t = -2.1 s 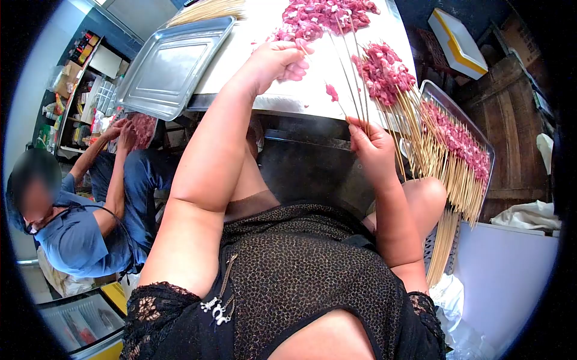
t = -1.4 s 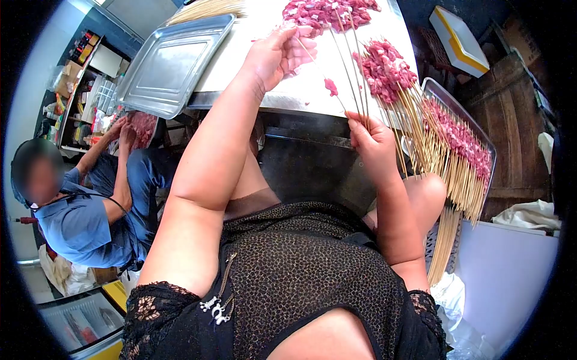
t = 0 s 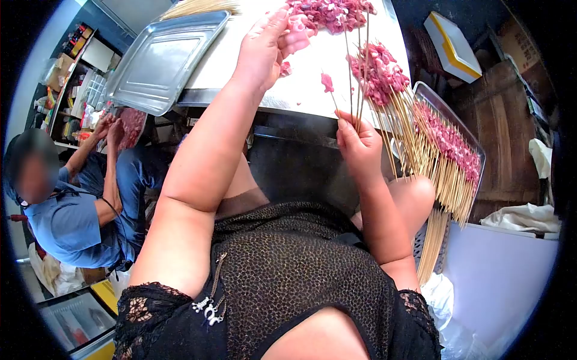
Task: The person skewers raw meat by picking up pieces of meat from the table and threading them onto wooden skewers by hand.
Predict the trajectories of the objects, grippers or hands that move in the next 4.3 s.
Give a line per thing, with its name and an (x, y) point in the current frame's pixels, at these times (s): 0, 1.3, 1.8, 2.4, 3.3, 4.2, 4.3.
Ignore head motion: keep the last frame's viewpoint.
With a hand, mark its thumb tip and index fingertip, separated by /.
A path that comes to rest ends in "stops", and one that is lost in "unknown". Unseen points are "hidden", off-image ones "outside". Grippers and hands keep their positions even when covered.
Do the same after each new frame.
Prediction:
wooden skewer with meat pieces: (324, 74) (336, 71) (325, 76) (320, 81) (316, 75) (326, 70) (326, 71)
small fatty meat piece: (296, 22) (321, 48) (305, 44) (301, 45) (306, 47) (322, 61) (322, 61)
left hand: (282, 13)/(292, 8) (321, 46)/(336, 76) (297, 34)/(308, 37) (290, 32)/(304, 36) (295, 33)/(305, 38) (267, 44)/(270, 44) (279, 55)/(280, 53)
right hand: (342, 123)/(335, 114) (352, 116)/(344, 109) (346, 122)/(340, 115) (342, 126)/(336, 118) (335, 125)/(332, 115) (343, 118)/(337, 110) (342, 118)/(336, 110)

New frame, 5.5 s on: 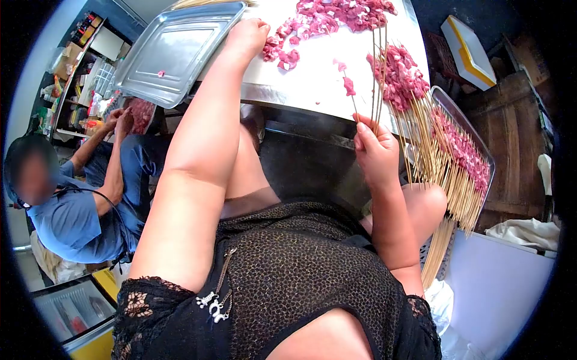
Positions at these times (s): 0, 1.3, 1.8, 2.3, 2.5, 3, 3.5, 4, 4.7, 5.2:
bunch of bare wooden skewers: (380, 76) (372, 76) (386, 76) (362, 80) (373, 74) (363, 72) (371, 73) (374, 69) (399, 71) (377, 73)
wooden skewer with meat pieces: (345, 76) (340, 78) (357, 75) (337, 84) (343, 76) (334, 80) (337, 77) (341, 71) (361, 69) (342, 75)
small fatty meat piece: (342, 67) (336, 68) (356, 66) (334, 78) (340, 69) (330, 72) (334, 70) (344, 66) (358, 60) (338, 68)
pale pink meat strip: hidden hidden hidden (297, 25) (297, 27) (298, 19) (307, 15) (332, 46) (355, 45) (333, 53)
left hand: (270, 30)/(265, 25) (300, 42)/(304, 37) (323, 61)/(319, 57) (298, 21)/(304, 24) (290, 19)/(303, 22) (299, 18)/(310, 15) (309, 20)/(312, 12) (333, 36)/(339, 27) (300, 40)/(292, 41) (309, 27)/(318, 28)
right hand: (360, 124)/(354, 116) (358, 127)/(357, 115) (367, 126)/(366, 114) (357, 130)/(355, 120) (361, 128)/(359, 115) (355, 129)/(353, 117) (359, 128)/(356, 116) (358, 123)/(354, 112) (372, 122)/(368, 110) (362, 125)/(357, 114)

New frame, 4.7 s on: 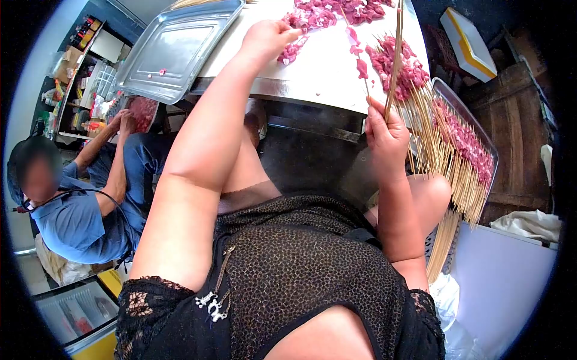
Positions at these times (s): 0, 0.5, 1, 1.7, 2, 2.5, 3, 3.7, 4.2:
bunch of bare wooden skewers: (397, 59) (375, 63) (384, 66) (383, 64) (377, 65) (370, 63) stops
wooden skewer with meat pieces: (359, 58) (341, 65) (351, 65) (351, 64) (348, 66) (340, 69) (340, 71) (337, 69) (338, 67)
small fatty meat piece: (356, 50) (337, 59) (347, 58) (347, 58) (343, 59) (336, 62) (336, 64) (332, 62) (333, 60)
pale pink meat strip: (352, 35) (331, 44) (343, 43) (343, 44) (339, 46) (329, 48) stops
small pink meat chunk: hidden hidden hidden (304, 27) (310, 23) (314, 21) (316, 23) (312, 23) (322, 23)
left hand: (299, 33)/(290, 35) (306, 20)/(315, 21) (297, 13)/(303, 15) (301, 32)/(301, 31) (306, 18)/(315, 27) (305, 15)/(315, 16) (310, 18)/(318, 17) (305, 14)/(317, 14) (309, 16)/(323, 14)
right hand: (372, 111)/(368, 99) (362, 114)/(357, 104) (368, 117)/(364, 106) (367, 115)/(363, 104) (365, 115)/(361, 104) (362, 117)/(357, 108) (365, 119)/(360, 110) (362, 115)/(356, 106) (357, 115)/(353, 104)

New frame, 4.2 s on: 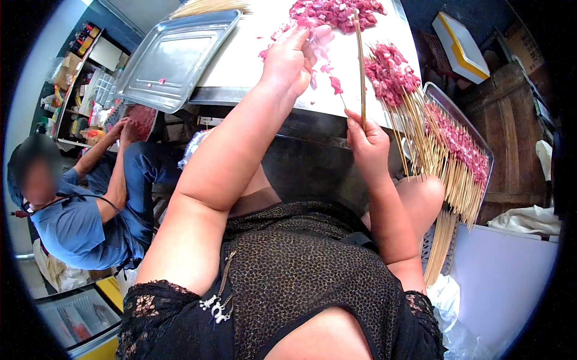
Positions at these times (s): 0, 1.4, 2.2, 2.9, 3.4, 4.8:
bunch of bare wooden skewers: (362, 72) (372, 70) (344, 61) (366, 69) (407, 64) (350, 80)
wooden skewer with meat pieces: (331, 76) (337, 72) (309, 69) (323, 64) (380, 99) hidden
small pink meat chunk: (316, 34) (330, 49) hidden hidden hidden hidden
left hand: (303, 27)/(317, 25) (326, 35)/(337, 39) (301, 19)/(326, 35) (305, 20)/(321, 28) (301, 51)/(315, 45) (293, 27)/(301, 30)
right hand: (350, 122)/(347, 112) (357, 119)/(348, 110) (335, 120)/(330, 109) (350, 124)/(347, 111) (397, 116)/(395, 103) (347, 124)/(342, 116)

